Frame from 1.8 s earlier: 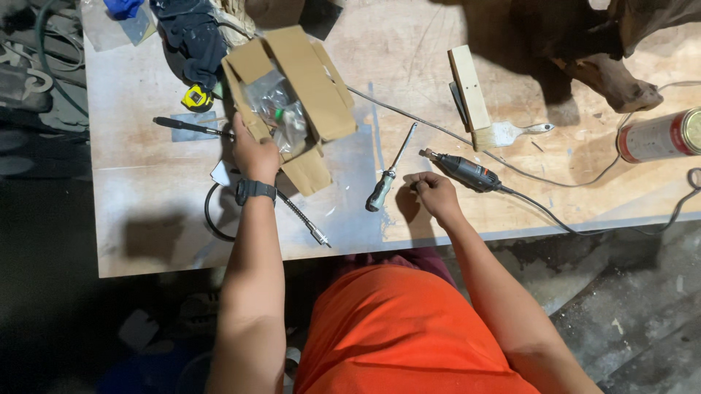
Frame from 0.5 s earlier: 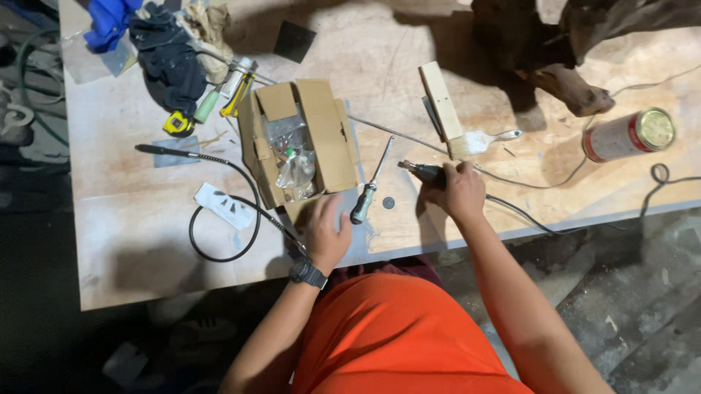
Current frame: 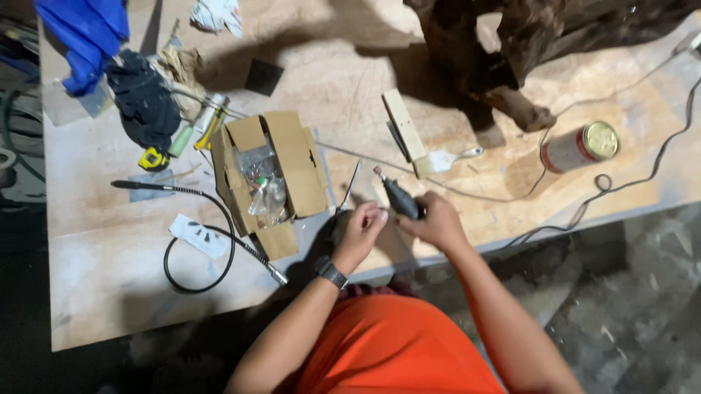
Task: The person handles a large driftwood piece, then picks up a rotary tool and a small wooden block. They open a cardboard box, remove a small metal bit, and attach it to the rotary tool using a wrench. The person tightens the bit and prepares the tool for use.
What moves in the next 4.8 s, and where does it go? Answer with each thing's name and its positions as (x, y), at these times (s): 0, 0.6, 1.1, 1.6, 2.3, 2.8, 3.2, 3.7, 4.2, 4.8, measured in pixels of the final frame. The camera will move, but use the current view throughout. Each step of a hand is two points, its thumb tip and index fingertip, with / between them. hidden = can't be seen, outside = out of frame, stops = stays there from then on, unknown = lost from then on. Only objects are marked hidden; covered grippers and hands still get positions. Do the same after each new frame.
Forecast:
black corded rotary tool: (402, 200) (407, 201) (440, 210) (449, 219) (455, 204) (443, 204) (454, 211) (461, 213) (461, 219) (460, 221)
small brown sanding bit: (378, 171) (388, 141) (444, 152) (459, 167) (452, 152) (447, 146) (470, 161) (482, 169) (483, 177) (483, 175)
left hand: (387, 215)/(378, 205) (394, 164)/(408, 162) (442, 171)/(447, 180) (457, 182)/(463, 190) (449, 166)/(464, 177) (445, 166)/(458, 176) (466, 182)/(471, 192) (478, 189)/(475, 198) (478, 195)/(478, 206) (477, 193)/(478, 206)
right hand: (399, 222)/(414, 213) (417, 228)/(419, 200) (474, 204)/(471, 188) (487, 201)/(487, 197) (440, 223)/(467, 193) (488, 204)/(475, 199) (507, 184)/(508, 181) (502, 189)/(503, 193) (501, 189)/(496, 185) (513, 190)/(502, 183)

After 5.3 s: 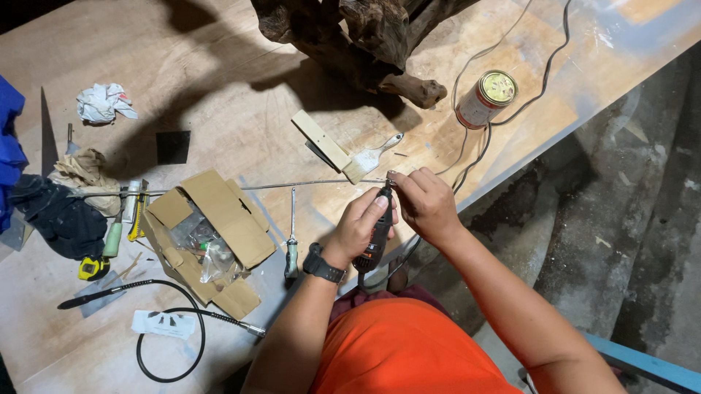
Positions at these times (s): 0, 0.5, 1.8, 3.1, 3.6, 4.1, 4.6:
black corded rotary tool: (376, 230) (368, 235) (346, 241) (286, 263) (280, 274) stops
small brown sanding bit: (391, 175) (388, 178) hidden (283, 223) (279, 231) (275, 239) (272, 246)
left hand: (385, 196)/(397, 208) (382, 196)/(391, 212) (350, 201)/(370, 221) (285, 243)/(293, 251) (279, 255)/(286, 265) (277, 257)/(286, 263) (279, 265)/(285, 263)
right hand: (399, 181)/(390, 178) (394, 182)/(392, 180) (360, 198)/(362, 196) (284, 232)/(288, 231) (272, 246)/(267, 238) (278, 253)/(259, 234) (274, 245)/(268, 239)

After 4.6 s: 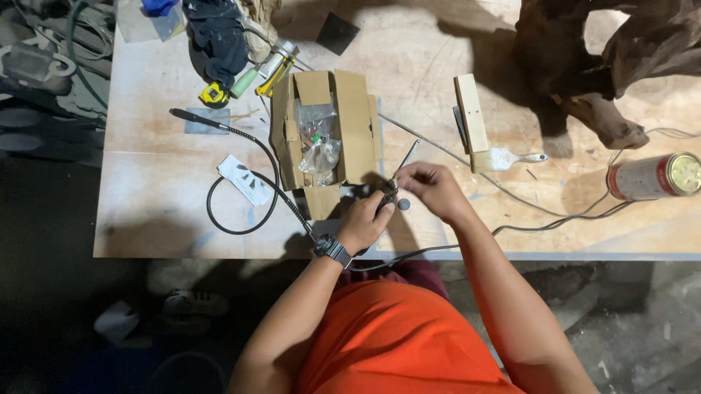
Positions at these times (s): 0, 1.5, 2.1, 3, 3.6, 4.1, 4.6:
black corded rotary tool: (380, 211) (336, 218) (317, 230) (319, 204) stops
clear plastic bag of bits: (320, 158) (320, 158) (317, 144) (314, 160) (314, 160) (314, 160) (304, 164)
flat clear plastic packet: (317, 118) (317, 118) (317, 118) (312, 122) (321, 86) hidden hidden
left hand: (390, 202)/(387, 203) (341, 206)/(344, 220) (332, 217)/(323, 221) (333, 190)/(314, 177) (332, 194)/(324, 187) (329, 189)/(323, 191) (327, 190)/(322, 192)
right hand: (397, 182)/(395, 174) (406, 167)/(408, 159) (335, 129)/(330, 130) (322, 126)/(310, 100) (317, 75)/(318, 72) (327, 134)/(333, 137) (321, 181)/(307, 153)

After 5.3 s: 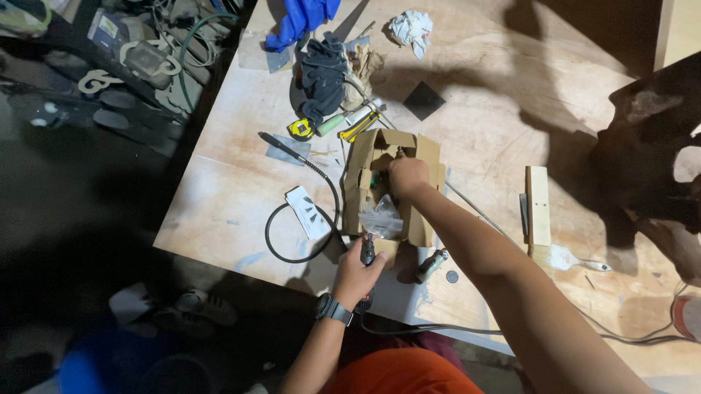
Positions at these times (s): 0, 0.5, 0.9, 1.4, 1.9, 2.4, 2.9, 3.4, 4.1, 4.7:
black corded rotary tool: (367, 263) (373, 263) (384, 260) (420, 271) (455, 287) (461, 299) (455, 297) (455, 296) (450, 290) (452, 298)
black threaded nose cap: hidden hidden hidden (462, 242) (474, 276) (480, 295) (479, 299) (475, 298) (461, 287) (471, 301)
left hand: (383, 253)/(374, 240) (394, 254)/(386, 237) (407, 251)/(401, 237) (447, 273)/(444, 259) (469, 298)/(453, 287) (469, 313)/(455, 303) (463, 311)/(456, 301) (465, 310)/(471, 295) (464, 303)/(471, 288) (463, 313)/(463, 300)
right hand: (398, 177)/(399, 176) (391, 165)/(390, 157) (406, 177)/(402, 165) (454, 253)/(460, 230) (470, 288)/(475, 271) (472, 307)/(480, 290) (473, 309)/(476, 287) (464, 306)/(475, 291) (472, 316)/(485, 318) (456, 313)/(477, 300)

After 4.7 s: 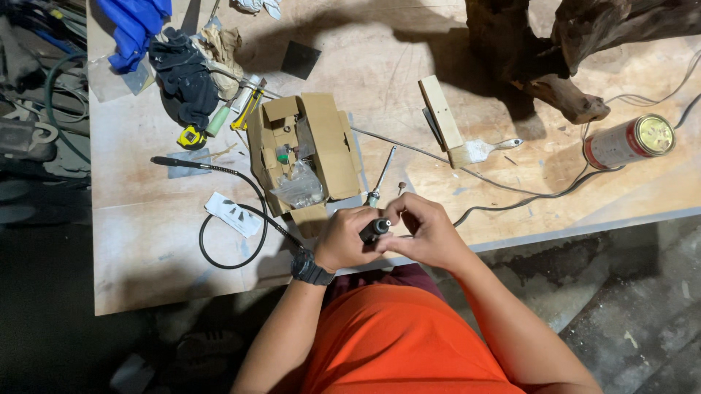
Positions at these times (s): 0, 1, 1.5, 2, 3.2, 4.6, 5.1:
black corded rotary tool: (371, 231) (367, 238) (372, 230) (386, 216) (340, 200) (349, 210) (351, 206)
black threaded nose cap: (381, 225) (372, 237) (381, 226) (392, 207) (325, 163) (322, 175) (321, 176)
left hand: (386, 240)/(381, 228) (380, 242)/(379, 240) (384, 236)/(385, 226) (393, 220)/(395, 205) (310, 174)/(345, 175) (314, 175)/(332, 172) (312, 176)/(328, 170)
right hand: (373, 242)/(387, 222) (369, 247)/(369, 228) (374, 238)/(369, 213) (388, 215)/(385, 201) (403, 198)/(397, 214) (364, 238)/(364, 233) (373, 229)/(371, 229)

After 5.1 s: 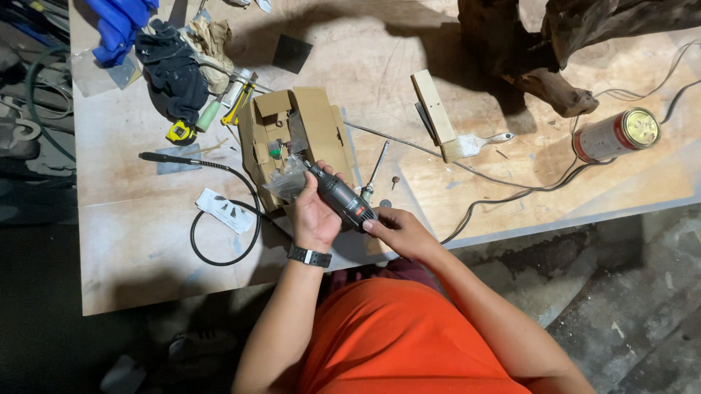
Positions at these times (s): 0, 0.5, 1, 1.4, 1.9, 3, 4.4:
black corded rotary tool: (345, 200) (348, 213) (345, 214) (334, 218) (428, 187) (430, 178) (430, 178)
black threaded nose cap: (314, 170) (320, 177) (316, 181) (304, 193) (427, 160) (431, 148) (431, 148)
left hand: (306, 170)/(322, 164) (311, 170)/(325, 173) (305, 175)/(319, 157) (335, 201)/(340, 198) (384, 200)/(385, 197) (358, 210)/(352, 206) (368, 203)/(372, 194)
right hand: (367, 223)/(365, 223) (357, 243)/(359, 232) (357, 241)/(354, 226) (355, 241)/(357, 225) (415, 204)/(428, 205) (455, 205)/(453, 188) (403, 196)/(393, 182)

